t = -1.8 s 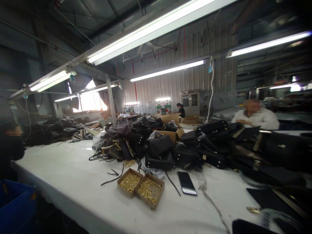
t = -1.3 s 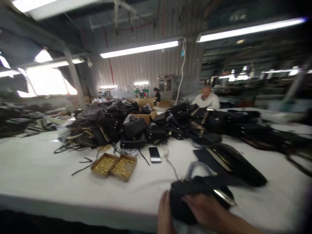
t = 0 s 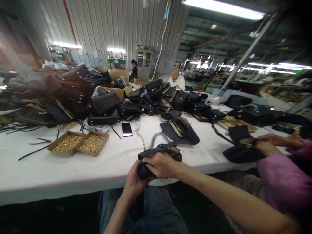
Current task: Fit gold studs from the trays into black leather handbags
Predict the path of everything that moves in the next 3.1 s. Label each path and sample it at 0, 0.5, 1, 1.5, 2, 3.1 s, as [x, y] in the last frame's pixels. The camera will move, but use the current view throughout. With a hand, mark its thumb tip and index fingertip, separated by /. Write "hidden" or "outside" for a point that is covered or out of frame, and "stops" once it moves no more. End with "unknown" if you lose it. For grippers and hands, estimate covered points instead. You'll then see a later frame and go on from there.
right hand: [149, 166]/[146, 165] [158, 164]/[152, 161] [179, 156]/[173, 156] [183, 156]/[172, 155] [154, 167]/[151, 162] [150, 170]/[149, 168]

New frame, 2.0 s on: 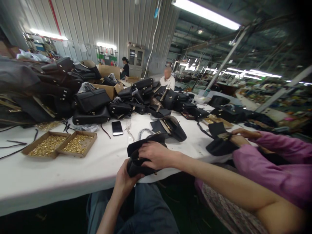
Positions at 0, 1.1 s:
right hand: [142, 165]/[139, 160] [137, 168]/[137, 166]

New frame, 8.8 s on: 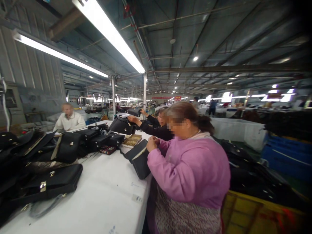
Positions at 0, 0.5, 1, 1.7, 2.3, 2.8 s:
black leather handbag with wrapped handle: hidden [115, 176] [115, 176] [115, 176] [101, 200] outside
black leather handbag with flap: hidden [94, 167] [94, 167] [94, 167] [98, 170] outside
right hand: [142, 147]/[137, 149] [134, 190]/[131, 191] [124, 154]/[123, 150] [110, 136]/[115, 141] [89, 159]/[96, 164] outside

